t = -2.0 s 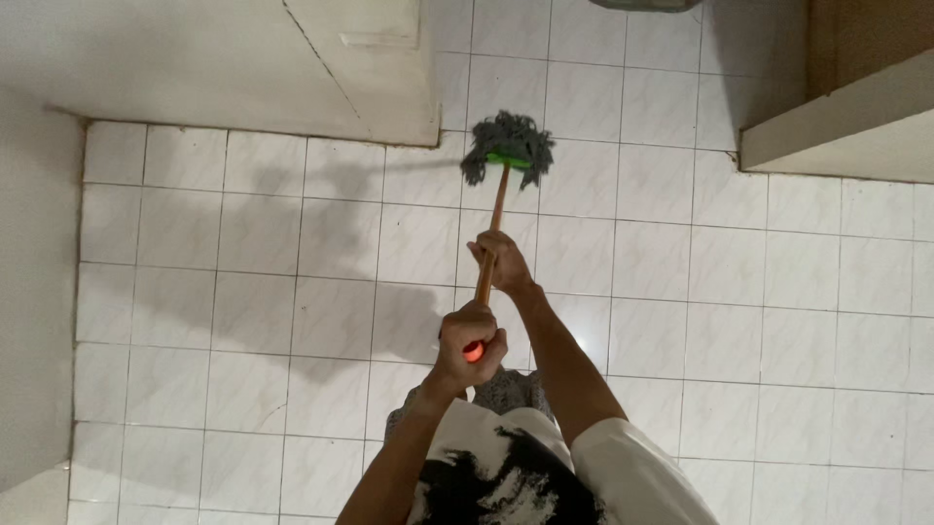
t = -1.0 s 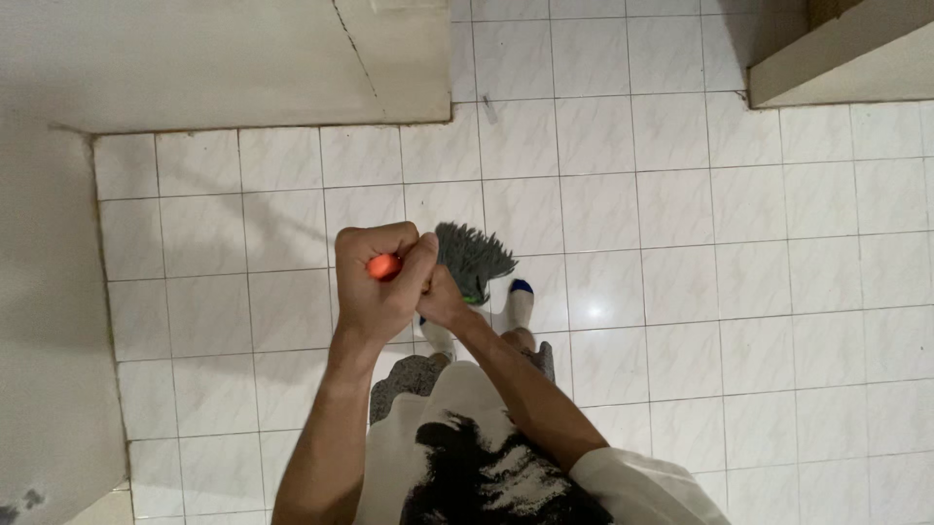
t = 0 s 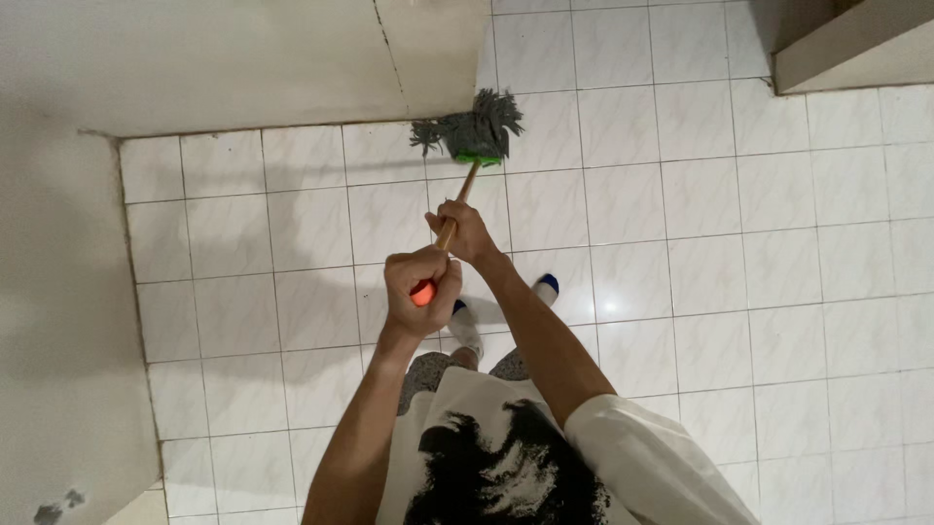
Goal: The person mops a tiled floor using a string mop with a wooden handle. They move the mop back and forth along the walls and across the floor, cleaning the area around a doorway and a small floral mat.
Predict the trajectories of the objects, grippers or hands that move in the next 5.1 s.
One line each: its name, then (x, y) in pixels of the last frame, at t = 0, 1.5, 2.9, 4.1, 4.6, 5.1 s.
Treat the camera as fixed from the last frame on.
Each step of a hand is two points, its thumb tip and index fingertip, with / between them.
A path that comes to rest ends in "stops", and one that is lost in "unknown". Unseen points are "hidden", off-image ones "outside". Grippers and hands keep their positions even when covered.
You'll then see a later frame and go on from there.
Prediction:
gray string mop with wooden handle: (476, 162) (712, 71) (782, 141) (913, 209) (928, 115) (891, 70)
left hand: (452, 259)/(429, 288) (691, 232)/(670, 240) (843, 229)/(810, 235) outside outside (914, 219)/(899, 224)
right hand: (437, 206)/(451, 219) (619, 176)/(626, 178) (690, 169)/(695, 193) (760, 172)/(756, 175) (804, 141)/(805, 167) (773, 167)/(782, 166)

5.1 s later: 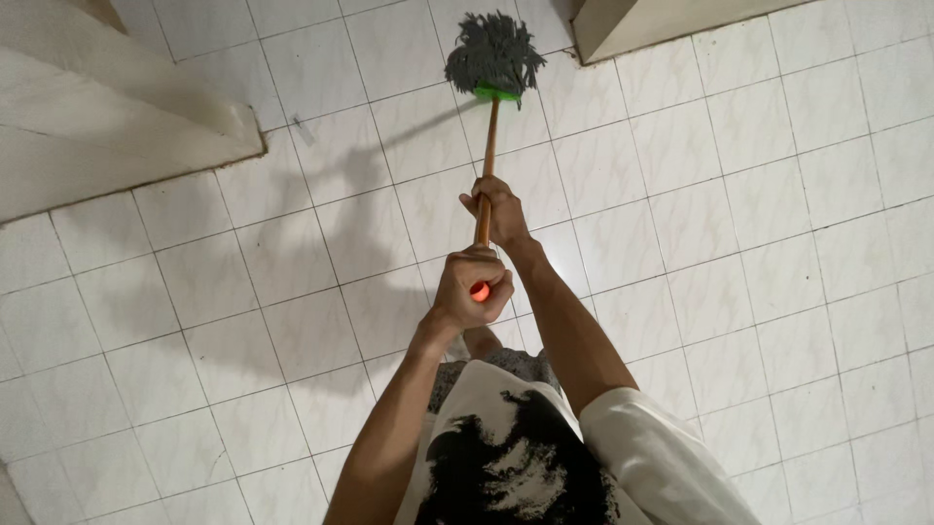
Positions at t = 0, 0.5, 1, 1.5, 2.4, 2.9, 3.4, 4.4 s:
gray string mop with wooden handle: (496, 98) (506, 281) (559, 290) (618, 70) (698, 258) (710, 133) (696, 104) (750, 233)
left hand: (504, 276)/(480, 289) (478, 307)/(445, 350) (539, 300)/(510, 323) (609, 251)/(589, 263) (709, 133)/(677, 175) (777, 232)/(749, 250) (695, 255)/(674, 271) (812, 222)/(803, 234)
right hand: (468, 196)/(474, 195) (448, 281)/(454, 284) (487, 251)/(496, 261) (548, 179)/(557, 173) (584, 218)/(582, 222) (627, 167)/(645, 189) (602, 189)/(614, 192) (626, 228)/(637, 229)

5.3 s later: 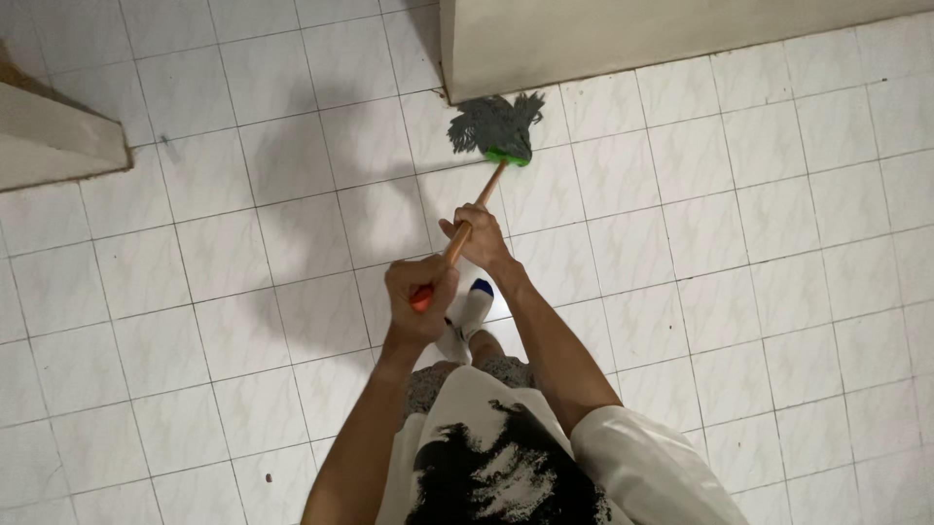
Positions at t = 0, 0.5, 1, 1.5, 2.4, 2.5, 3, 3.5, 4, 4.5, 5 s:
gray string mop with wooden handle: (504, 162) (511, 323) (546, 267) (585, 91) (605, 256) (604, 245) (581, 83) (591, 154) (625, 246) (711, 101) (735, 92)
left hand: (450, 271)/(435, 296) (425, 244)/(406, 291) (501, 291)/(463, 311) (610, 262)/(588, 276) (594, 159)/(574, 200) (600, 178)/(583, 211) (594, 252)/(568, 262) (607, 180)/(568, 206) (634, 111)/(602, 145) (779, 196)/(752, 207) (770, 188)/(747, 211)
right hand: (444, 225)/(463, 231) (444, 281)/(445, 285) (479, 250)/(484, 257) (533, 191)/(542, 192) (519, 229)/(518, 237) (525, 228)/(526, 234) (523, 180)/(540, 189) (520, 190)/(525, 197) (540, 218)/(544, 228) (627, 152)/(639, 171) (629, 171)/(643, 176)

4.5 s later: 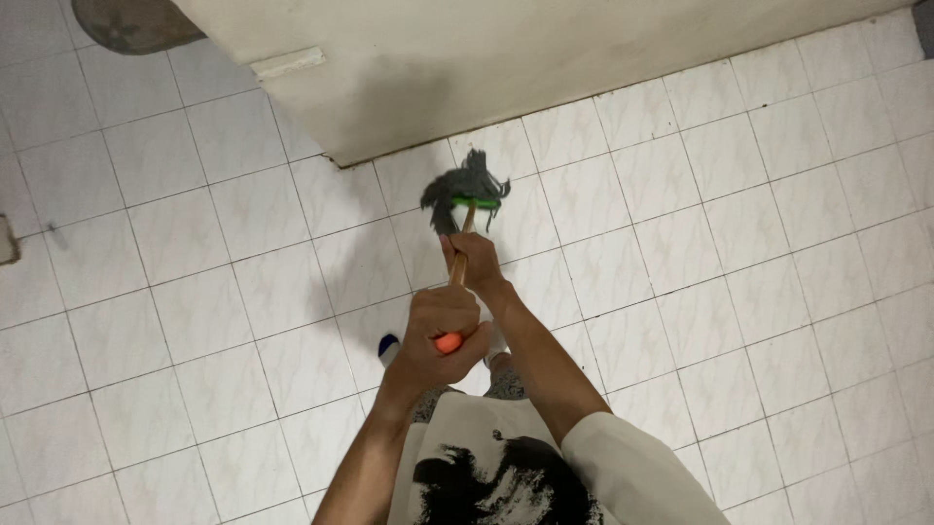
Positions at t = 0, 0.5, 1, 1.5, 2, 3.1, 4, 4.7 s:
gray string mop with wooden handle: (473, 206) (504, 191) (532, 303) (441, 198) (463, 100) (361, 56) (421, 51) (416, 52)
left hand: (481, 326)/(449, 342) (487, 311)/(462, 338) (469, 224)/(440, 266) (368, 279)/(325, 283) (376, 251)/(350, 242) (182, 24)/(138, 9) (225, 57)/(186, 42) (196, 57)/(157, 48)
right hand: (442, 239)/(458, 256) (452, 255)/(469, 258) (455, 279)/(460, 280) (403, 216)/(414, 241) (417, 179)/(430, 194) (319, 80)/(318, 109) (345, 95)/(344, 116) (332, 104)/(330, 118)

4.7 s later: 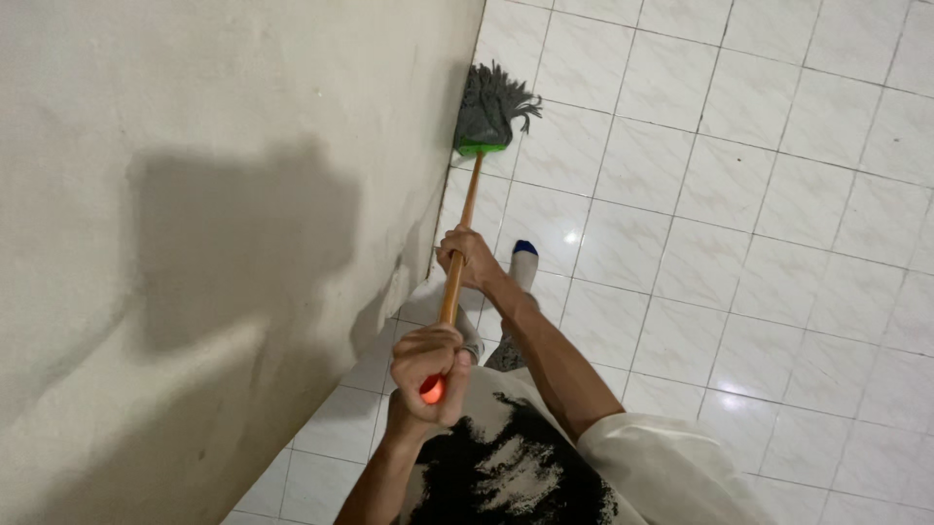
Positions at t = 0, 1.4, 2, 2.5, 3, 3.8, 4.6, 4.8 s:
gray string mop with wooden handle: (480, 152) (471, 176) (478, 186) (485, 124) (484, 109) (484, 127) (482, 184) (517, 181)
left hand: (456, 360)/(438, 389) (456, 373)/(431, 401) (451, 345)/(420, 370) (468, 310)/(446, 339) (492, 299)/(466, 323) (482, 326)/(461, 352) (463, 360)/(442, 391) (512, 329)/(481, 346)
right hand: (440, 257)/(453, 266) (436, 267)/(445, 272) (430, 250)/(445, 262) (442, 223)/(456, 232) (451, 223)/(469, 231) (451, 242)/(461, 245) (438, 266)/(453, 274) (458, 239)/(481, 254)

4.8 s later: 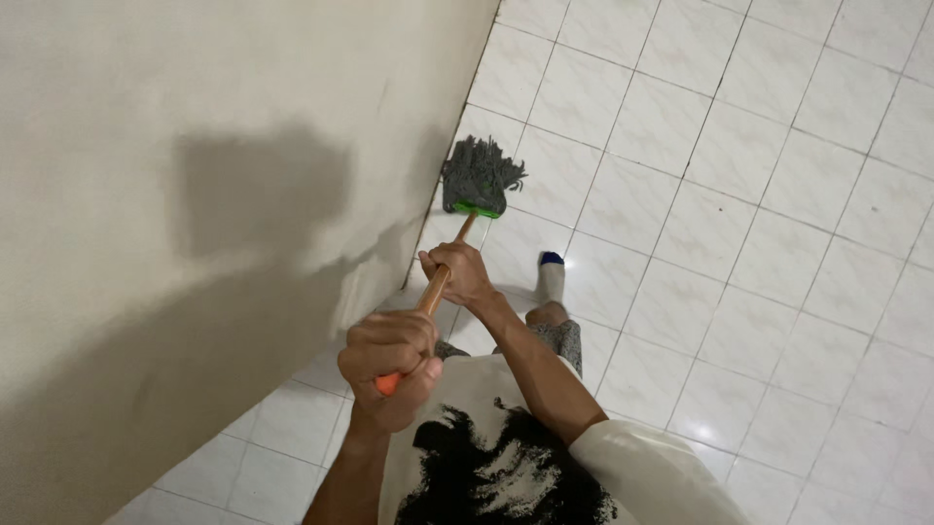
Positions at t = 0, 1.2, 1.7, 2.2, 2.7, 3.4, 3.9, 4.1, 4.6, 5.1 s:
gray string mop with wooden handle: (474, 213) (682, 306) (700, 277) (601, 102) (718, 150) (880, 163) (778, 7) outside (784, 11) (872, 100)
left hand: (430, 365)/(397, 378) (780, 384)/(781, 433) (841, 331)/(846, 374) (799, 205)/(803, 230) (880, 204)/(908, 242) outside outside (921, 29)/(928, 55) outside outside
right hand: (421, 257)/(442, 274) (611, 337)/(622, 337) (632, 310)/(640, 306) (618, 198)/(631, 186) (667, 221)/(679, 207) (729, 224)/(738, 211) (727, 108)/(748, 94) (708, 85)/(720, 68) (733, 136)/(748, 115) (732, 191)/(751, 171)

